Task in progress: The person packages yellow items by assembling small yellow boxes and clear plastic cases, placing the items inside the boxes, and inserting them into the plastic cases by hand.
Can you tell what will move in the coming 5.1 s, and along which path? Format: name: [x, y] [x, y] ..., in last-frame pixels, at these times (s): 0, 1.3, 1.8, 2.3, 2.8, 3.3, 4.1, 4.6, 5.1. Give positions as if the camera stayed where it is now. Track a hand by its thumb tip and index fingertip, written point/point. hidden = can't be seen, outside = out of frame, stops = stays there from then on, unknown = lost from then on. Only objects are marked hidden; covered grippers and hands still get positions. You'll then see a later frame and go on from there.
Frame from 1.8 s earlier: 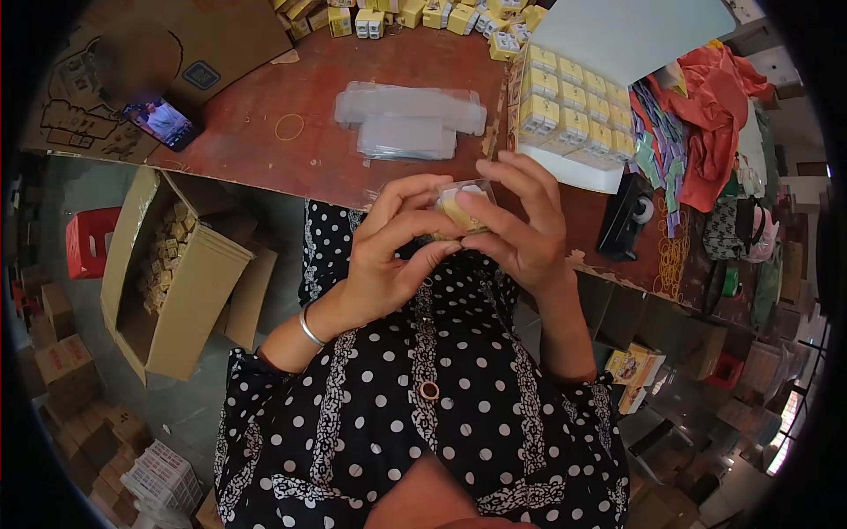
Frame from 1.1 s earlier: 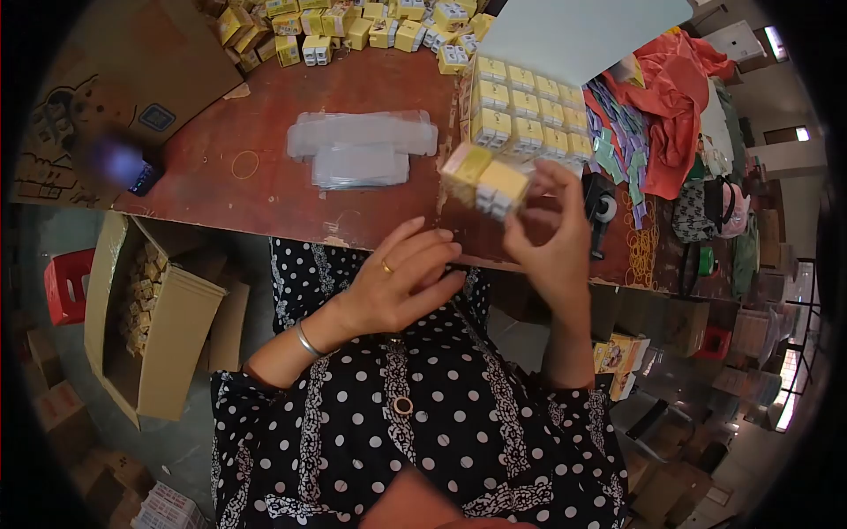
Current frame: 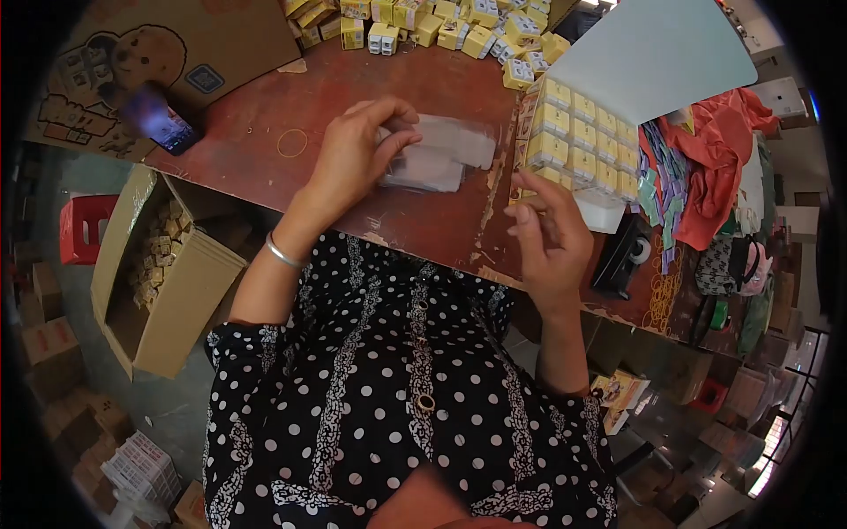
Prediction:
clear plastic case: [417, 136] [412, 259] [355, 237] [354, 224] [378, 242] [380, 247] [399, 263] [413, 266] [409, 299]
small yellow box: hidden hidden [408, 12] [421, 84] [468, 233] [467, 233] [433, 234] [413, 244] [417, 283]
left hand: [413, 141]/[408, 117] [346, 243]/[399, 232] [310, 254]/[355, 231] [334, 238]/[331, 194] [359, 253]/[356, 210] [360, 257]/[359, 213] [404, 279]/[400, 223] [397, 258]/[395, 205] [403, 279]/[396, 260]
right hand: [523, 209]/[526, 173] [513, 62]/[510, 60] [407, 12]/outside [422, 71]/[410, 54] [463, 246]/[473, 206] [480, 248]/[464, 212] [457, 255]/[448, 212] [431, 269]/[446, 201] [425, 282]/[429, 265]

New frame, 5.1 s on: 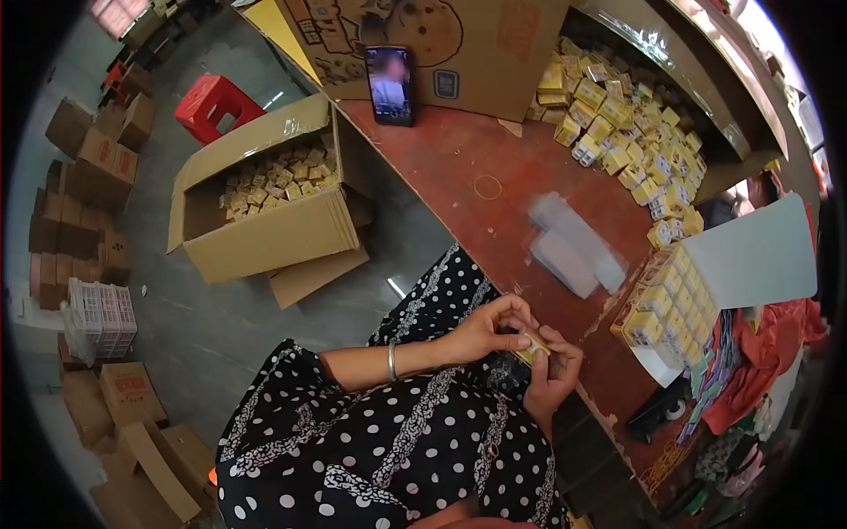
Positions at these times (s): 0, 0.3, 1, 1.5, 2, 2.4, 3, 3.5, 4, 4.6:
clear plastic case: [519, 358] [513, 369] [517, 376] [535, 360] [540, 367] [542, 369] [581, 343] [580, 336] [580, 345] [572, 326]
small yellow box: [532, 349] [521, 365] [525, 369] [542, 349] [548, 354] [550, 357] [586, 337] [585, 331] [588, 338] [562, 311]
left hand: [527, 341]/[529, 324] [526, 352]/[526, 346] [525, 358]/[533, 354] [526, 350]/[537, 339] [534, 356]/[545, 344] [539, 357]/[549, 346] [565, 351]/[579, 341] [566, 355]/[579, 347] [564, 359]/[580, 343] [552, 329]/[574, 262]
right hand: [536, 352]/[546, 342] [540, 359]/[548, 358] [539, 362]/[544, 363] [676, 441]/[674, 436] [658, 434]/[653, 433] [644, 441]/[639, 439] [644, 435]/[647, 430] [589, 360]/[590, 349] [581, 355]/[600, 349] [575, 359]/[600, 313]

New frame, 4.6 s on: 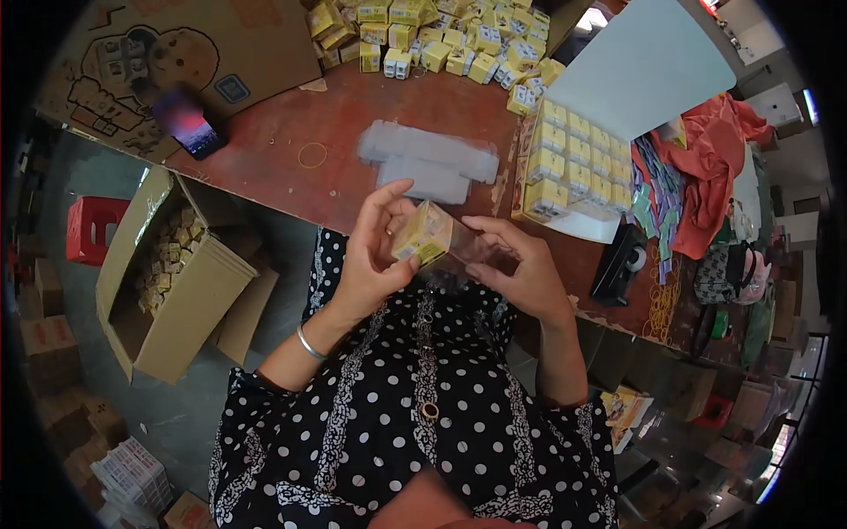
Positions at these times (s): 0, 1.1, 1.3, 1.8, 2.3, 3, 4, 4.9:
clear plastic case: [443, 243] [382, 231] [377, 237] [404, 278] [412, 262] [426, 269] [430, 290] [417, 335]
small yellow box: [423, 235] [378, 252] [375, 258] [411, 299] [417, 282] [427, 286] [431, 314] [416, 345]
yellow cube toy with key ring: [521, 101] [480, 70] [469, 106] [454, 246] [442, 231] [449, 233] [425, 282] [414, 326]
left hand: [418, 260]/[406, 181] [374, 266]/[377, 211] [361, 273]/[374, 209] [383, 309]/[425, 241] [397, 297]/[427, 233] [409, 297]/[435, 238] [423, 315]/[416, 236] [415, 324]/[414, 309]
right hand: [470, 274]/[473, 213] [489, 81]/[492, 66] [475, 88]/[464, 88] [476, 225]/[443, 225] [458, 238]/[442, 204] [466, 249]/[453, 207] [443, 300]/[448, 244] [429, 322]/[436, 311]

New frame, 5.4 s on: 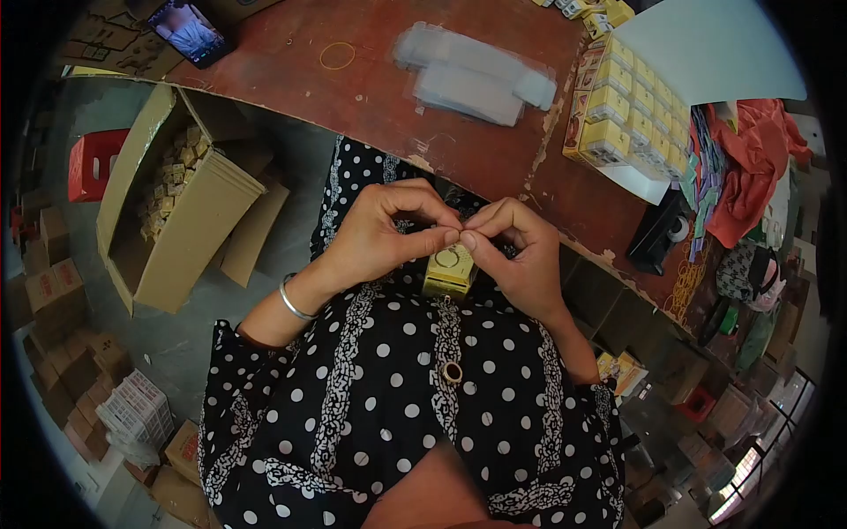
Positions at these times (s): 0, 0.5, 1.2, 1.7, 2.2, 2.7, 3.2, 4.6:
clear plastic case: [450, 267] [454, 274] [460, 271] [456, 268] [462, 267] [473, 271] [545, 236] [559, 205]
small yellow box: [447, 282] [450, 287] [454, 285] [454, 283] [454, 285] [458, 285] [514, 256] [521, 221]
yellow cube toy with key ring: [451, 259] [455, 266] [459, 263] [464, 250] [464, 252] [469, 258] [519, 220] [541, 190]
left hand: [452, 237]/[455, 230] [451, 248]/[456, 240] [458, 245]/[460, 239] [456, 270]/[474, 227] [452, 268]/[468, 226] [459, 257]/[472, 235] [501, 234]/[514, 208] [524, 228]/[542, 213]
right hand: [466, 236]/[478, 238] [473, 250]/[483, 249] [479, 246]/[486, 247] [489, 248]/[504, 217] [486, 257]/[501, 236] [491, 266]/[498, 244] [667, 259]/[662, 259] [555, 231]/[552, 211]

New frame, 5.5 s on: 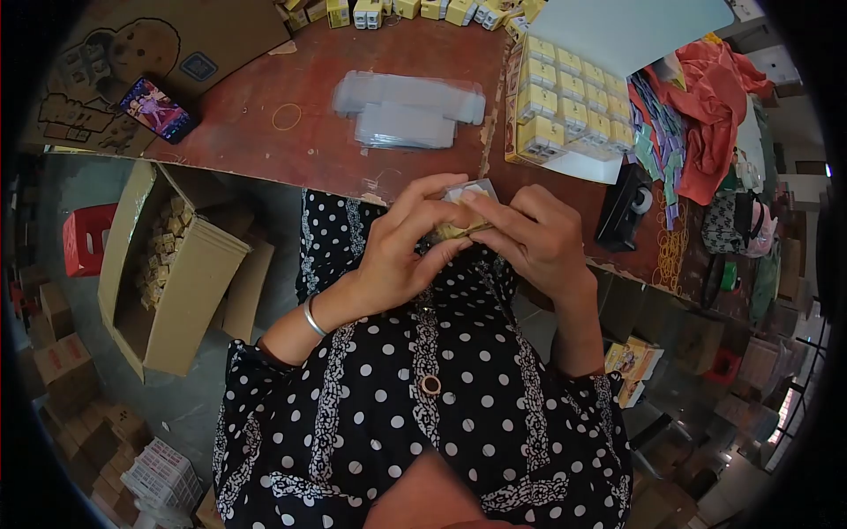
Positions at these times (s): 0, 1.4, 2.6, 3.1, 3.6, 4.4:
clear plastic case: [464, 212] [578, 142] stops
yellow cube toy with key ring: [468, 201] [579, 134] hidden hidden hidden hidden
clear plastic case: hidden [421, 97] [412, 212] [418, 209] [382, 217] [322, 184]
left hand: [462, 242]/[461, 218] [400, 107]/[408, 73] [405, 219]/[397, 173] [393, 208]/[397, 164] [339, 230]/[387, 156] [322, 217]/[307, 166]
right hand: [488, 232]/[474, 195] [586, 158]/[592, 131] [418, 235]/[410, 183] [438, 189]/[443, 158] [411, 192]/[404, 154] outside

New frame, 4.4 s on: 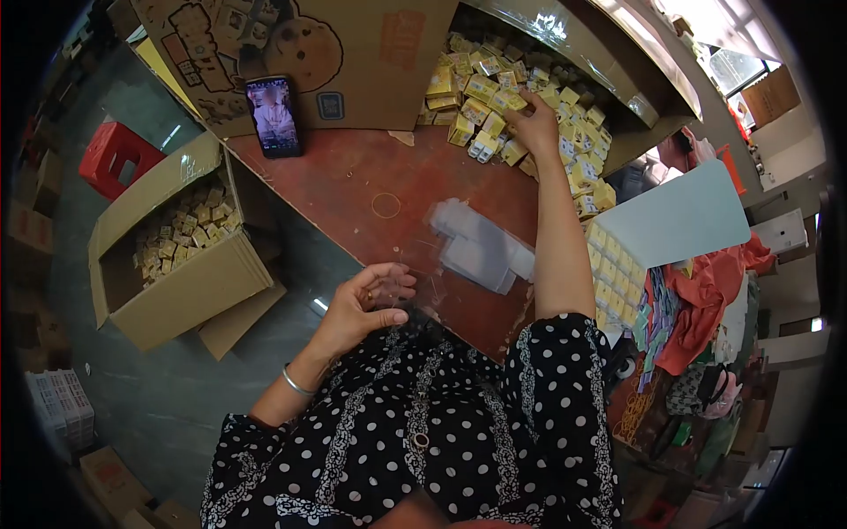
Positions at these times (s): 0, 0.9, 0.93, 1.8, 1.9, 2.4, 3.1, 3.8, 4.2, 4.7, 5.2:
clear plastic case: [414, 291] [432, 312] [432, 310] [426, 368] [426, 370] [429, 385] [434, 384] [475, 363] [499, 363] stops
small yellow box: [517, 103] [470, 292] [468, 291] [433, 350] [430, 353] [434, 372] [436, 370] [478, 347] [503, 346] stops
left hand: [406, 318]/[404, 268] [449, 325]/[446, 270] [449, 325]/[446, 269] [429, 344]/[434, 329] [426, 343]/[431, 331] [432, 363]/[433, 357] [429, 351]/[432, 349] [459, 365]/[475, 339] [485, 364]/[497, 343] [483, 366]/[496, 343] [487, 363]/[502, 339]
right hand: [506, 111]/[523, 91] [488, 313]/[482, 283] [486, 313]/[479, 284] [445, 341]/[446, 328] [442, 345]/[444, 333] [441, 357]/[448, 354] [444, 349]/[449, 352] [577, 370]/[586, 354] [615, 389]/[609, 388] [613, 393]/[609, 393] [604, 403]/[597, 404]

